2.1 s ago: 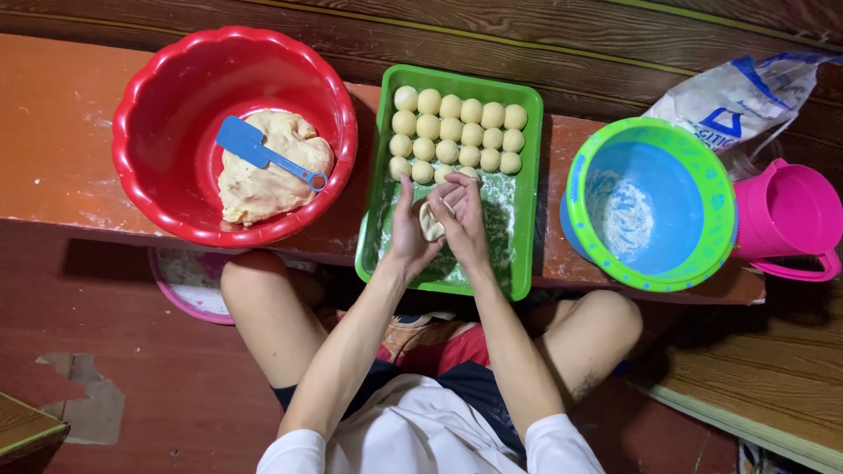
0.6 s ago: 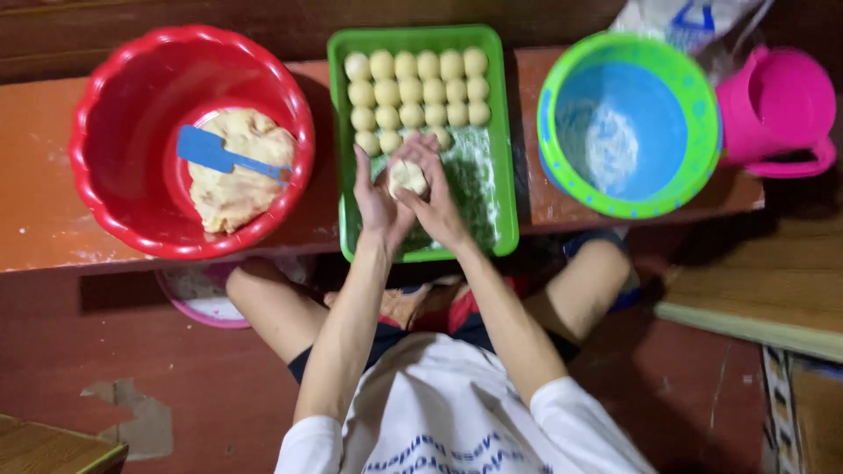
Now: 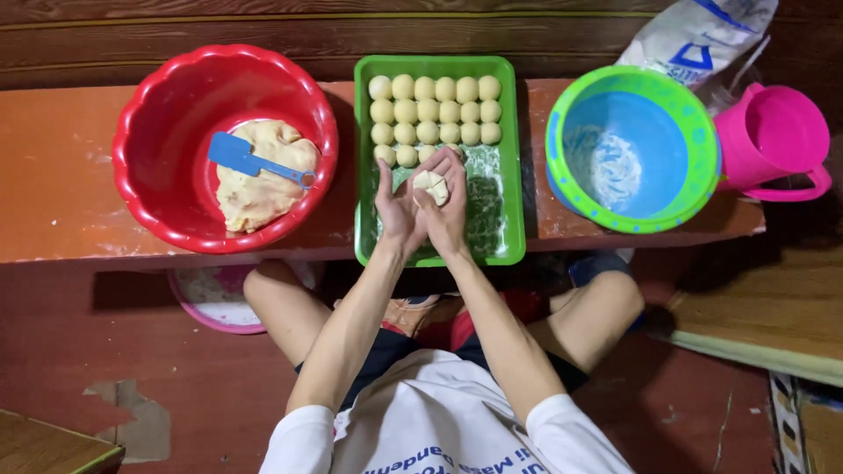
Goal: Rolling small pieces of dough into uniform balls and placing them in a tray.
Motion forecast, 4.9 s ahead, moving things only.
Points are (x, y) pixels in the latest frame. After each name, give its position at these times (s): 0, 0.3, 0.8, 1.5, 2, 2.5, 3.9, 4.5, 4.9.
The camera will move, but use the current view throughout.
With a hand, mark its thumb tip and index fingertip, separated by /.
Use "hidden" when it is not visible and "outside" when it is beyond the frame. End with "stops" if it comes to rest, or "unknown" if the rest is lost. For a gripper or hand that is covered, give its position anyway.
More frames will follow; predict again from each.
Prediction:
left hand: (377, 151)/(441, 142) (377, 153)/(446, 144) (369, 151)/(440, 143) (375, 154)/(448, 149) (371, 145)/(449, 139) (365, 138)/(447, 140) (394, 143)/(461, 151) (374, 140)/(443, 144) (372, 147)/(439, 144)
right hand: (406, 188)/(441, 148) (417, 186)/(441, 153) (439, 177)/(438, 152) (412, 181)/(427, 188) (413, 177)/(422, 174) (444, 149)/(422, 163) (423, 164)/(432, 178) (415, 180)/(429, 171) (392, 184)/(437, 161)

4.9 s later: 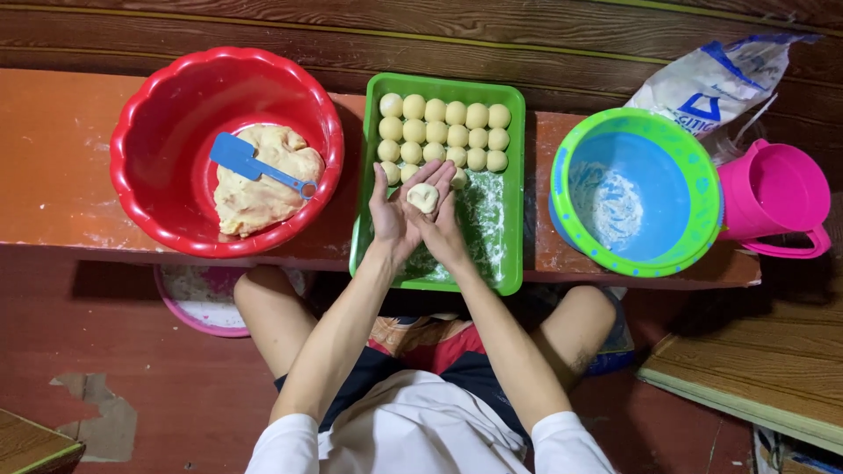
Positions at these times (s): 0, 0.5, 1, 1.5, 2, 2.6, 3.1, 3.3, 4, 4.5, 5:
left hand: (371, 159)/(439, 160) (386, 160)/(436, 165) (385, 164)/(432, 171) (383, 159)/(441, 167) (381, 159)/(443, 170) (383, 164)/(443, 173) (386, 165)/(445, 174) (387, 163)/(444, 174) (392, 160)/(446, 169) (380, 155)/(440, 163) (372, 157)/(441, 157)
right hand: (389, 198)/(436, 176) (398, 197)/(429, 175) (408, 197)/(420, 192) (409, 198)/(423, 185) (412, 210)/(436, 168) (417, 195)/(429, 170) (421, 184)/(438, 158) (422, 189)/(432, 165) (426, 195)/(442, 173) (410, 190)/(420, 186) (420, 177)/(430, 182)

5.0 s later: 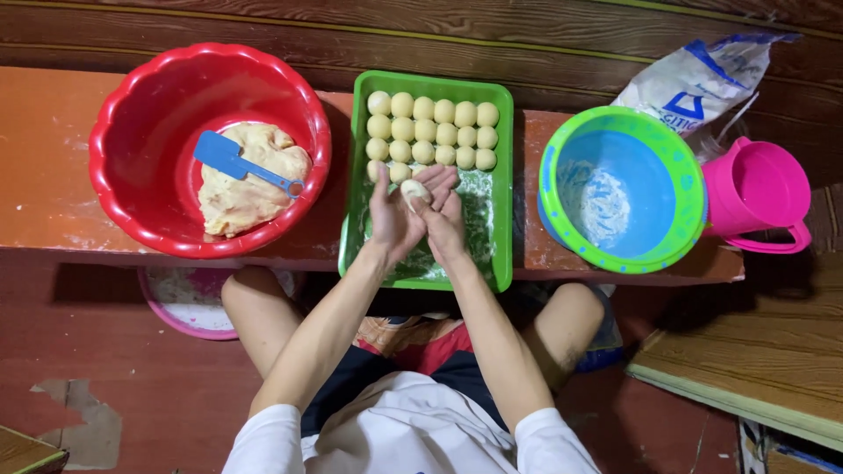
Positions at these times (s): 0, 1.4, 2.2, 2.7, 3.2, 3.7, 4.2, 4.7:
small piece of dough: (416, 195) (430, 220) hidden hidden hidden hidden hidden hidden
left hand: (372, 161)/(440, 163) (413, 180)/(434, 153) (422, 174)/(424, 128) (408, 180)/(413, 132) (422, 179)/(422, 129) (410, 195)/(412, 135) (395, 195)/(411, 135) (380, 205)/(402, 145)
right hand: (419, 183)/(428, 187) (438, 171)/(451, 133) (447, 194)/(461, 149) (445, 216)/(461, 160) (447, 231)/(457, 164) (443, 233)/(448, 155) (437, 248)/(447, 167) (428, 273)/(438, 192)

